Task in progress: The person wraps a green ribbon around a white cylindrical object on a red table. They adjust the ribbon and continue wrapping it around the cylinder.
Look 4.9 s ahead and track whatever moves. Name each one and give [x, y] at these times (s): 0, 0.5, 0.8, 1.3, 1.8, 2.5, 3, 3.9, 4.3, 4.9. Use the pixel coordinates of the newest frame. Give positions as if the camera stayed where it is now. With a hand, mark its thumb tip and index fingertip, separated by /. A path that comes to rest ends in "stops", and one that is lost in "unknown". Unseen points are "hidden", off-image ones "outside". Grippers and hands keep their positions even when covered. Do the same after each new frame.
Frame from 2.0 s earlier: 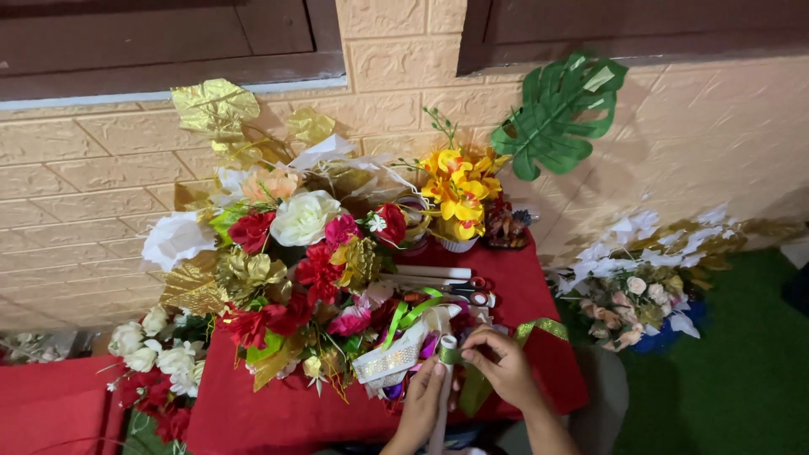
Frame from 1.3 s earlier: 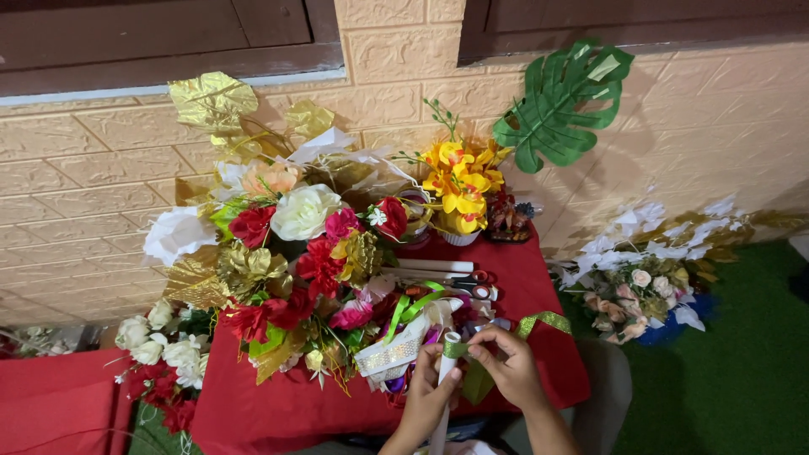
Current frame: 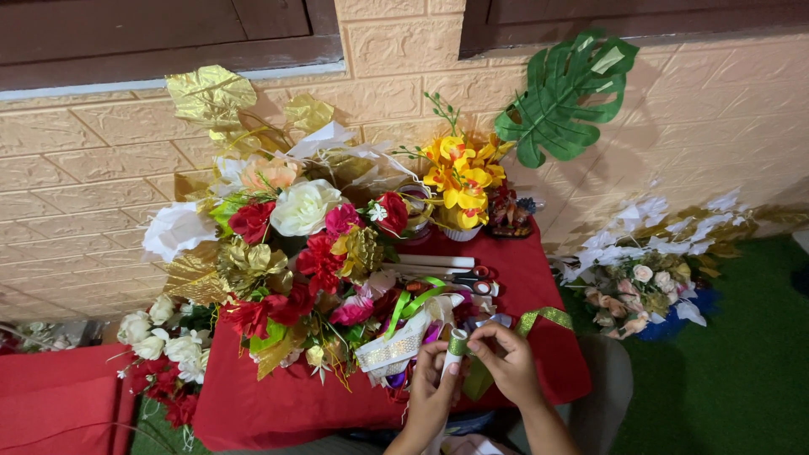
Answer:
white cylindrical tube: [449, 373] [448, 373] [447, 366] [445, 379] [440, 376] [445, 393] [445, 392] [441, 381] [445, 368] [444, 372]
left hand: [454, 362]/[450, 347] [461, 365]/[452, 351] [453, 360]/[453, 346] [446, 358]/[458, 348] [454, 365]/[441, 362] [448, 361]/[446, 358] [446, 357]/[459, 354] [448, 358]/[443, 341] [456, 364]/[449, 347] [460, 366]/[451, 344]

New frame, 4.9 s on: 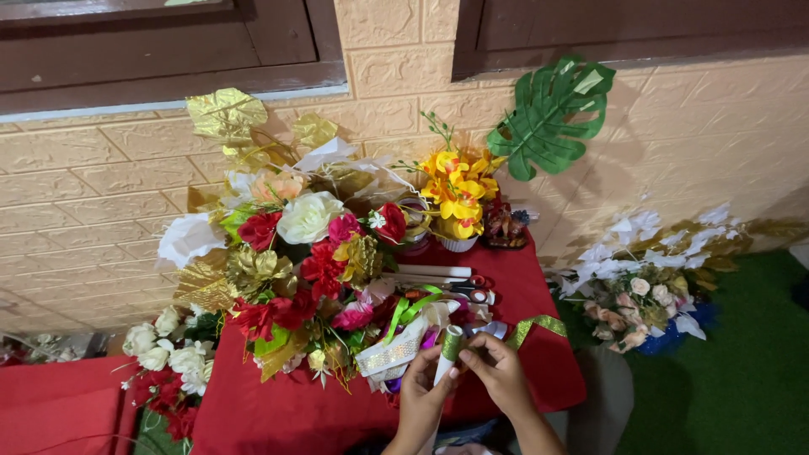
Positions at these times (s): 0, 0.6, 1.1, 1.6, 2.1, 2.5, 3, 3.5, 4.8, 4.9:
white cylindrical tube: [441, 375] [441, 393] [442, 391] [440, 390] [441, 388] [435, 383] [437, 381] [436, 371] [435, 381] [435, 380]
green glitter ribbon: [523, 329] [536, 341] [534, 357] [537, 356] [530, 354] [524, 354] stops
left hand: [456, 369]/[449, 349] [441, 366]/[433, 347] [438, 370]/[435, 356] [435, 369]/[427, 357] [456, 381]/[442, 364] [449, 374]/[436, 354] [441, 376]/[434, 356] [447, 375]/[428, 347] [449, 371]/[441, 363] [442, 368]/[439, 359]
right hand: [461, 352]/[464, 357] [463, 357]/[464, 362] [466, 358]/[466, 360] [464, 369]/[465, 368] [463, 364]/[466, 365] [467, 366]/[468, 370] [461, 372]/[459, 357] [456, 369]/[461, 358] [464, 364]/[459, 361] [466, 362]/[459, 359]

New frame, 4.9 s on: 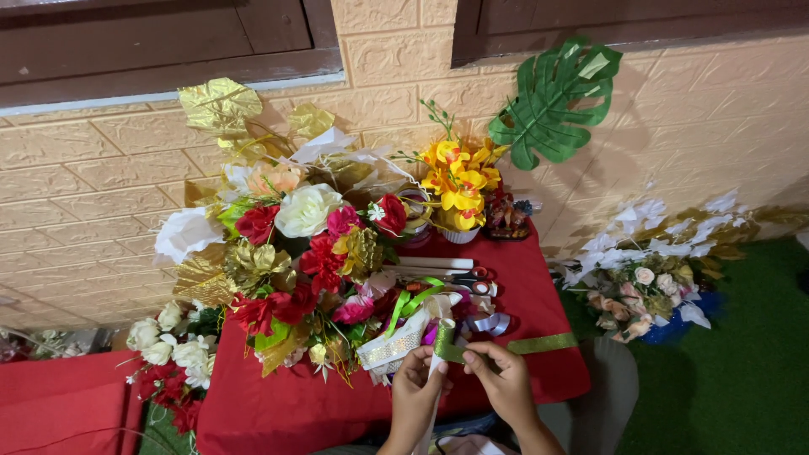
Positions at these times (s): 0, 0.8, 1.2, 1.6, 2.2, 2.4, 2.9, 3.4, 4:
green glitter ribbon: [521, 346] [523, 345] [546, 343] [551, 346] [548, 345] [551, 350] [549, 357] stops
left hand: [443, 361]/[441, 352] [455, 371]/[441, 354] [448, 368]/[442, 347] [441, 361]/[438, 335] [442, 362]/[443, 341] [446, 364]/[448, 344] [444, 364]/[432, 339] [441, 366]/[428, 337] [435, 365]/[432, 344]

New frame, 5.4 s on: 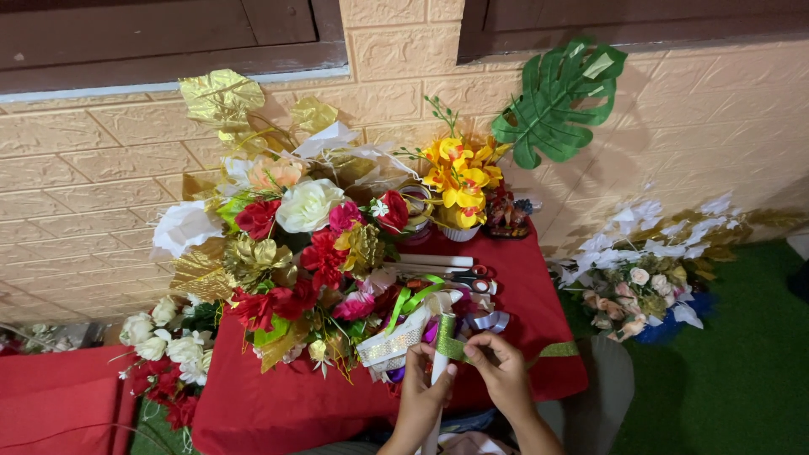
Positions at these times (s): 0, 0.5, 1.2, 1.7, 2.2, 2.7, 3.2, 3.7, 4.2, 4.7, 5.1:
white cylindrical tube: [437, 374] [444, 374] [442, 383] [440, 379] [437, 373] [431, 374] [430, 373] [432, 373] [433, 377] [423, 371] [387, 372]
green glitter ribbon: [546, 351] [546, 350] [540, 348] [544, 350] [543, 350] [538, 348] [539, 347] [536, 347] [533, 347] [535, 351] [458, 337]
left hand: [453, 364]/[436, 357] [458, 369]/[443, 354] [443, 362]/[449, 354] [459, 369]/[441, 359] [452, 365]/[446, 352] [447, 364]/[430, 350] [444, 365]/[427, 351] [447, 365]/[429, 361] [445, 362]/[439, 353] [435, 357]/[419, 337] [396, 351]/[378, 328]
right hand: [467, 348]/[465, 350] [464, 346]/[465, 351] [460, 350]/[461, 353] [462, 351]/[461, 350] [460, 351]/[459, 349] [459, 350]/[459, 352] [463, 355]/[463, 355] [465, 352]/[465, 351] [463, 349]/[464, 348] [466, 348]/[465, 348] [507, 332]/[504, 329]

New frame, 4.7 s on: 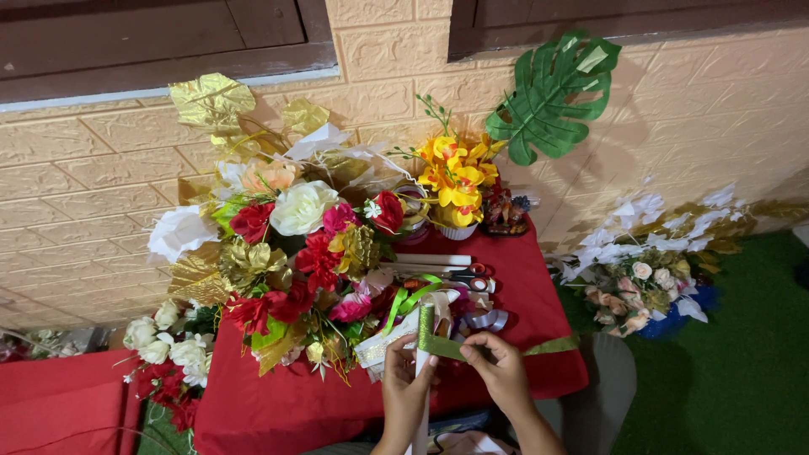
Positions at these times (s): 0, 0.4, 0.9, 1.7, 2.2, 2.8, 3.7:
white cylindrical tube: [421, 372] [385, 374] [310, 382] [320, 380] [366, 370] [415, 375] [418, 376]
green glitter ribbon: [533, 350] [456, 337] [430, 341] [442, 338] [441, 359] [499, 360] [441, 358]
left hand: [433, 357]/[417, 337] [394, 352]/[375, 329] [305, 353]/[282, 339] [319, 355]/[298, 338] [380, 359]/[362, 340] [431, 367]/[415, 344] [435, 370]/[421, 345]
right hand: [464, 348]/[463, 348] [505, 331]/[502, 328] [569, 318]/[571, 315] [584, 313]/[586, 311] [548, 321]/[545, 315] [441, 357]/[420, 342] [454, 360]/[456, 362]

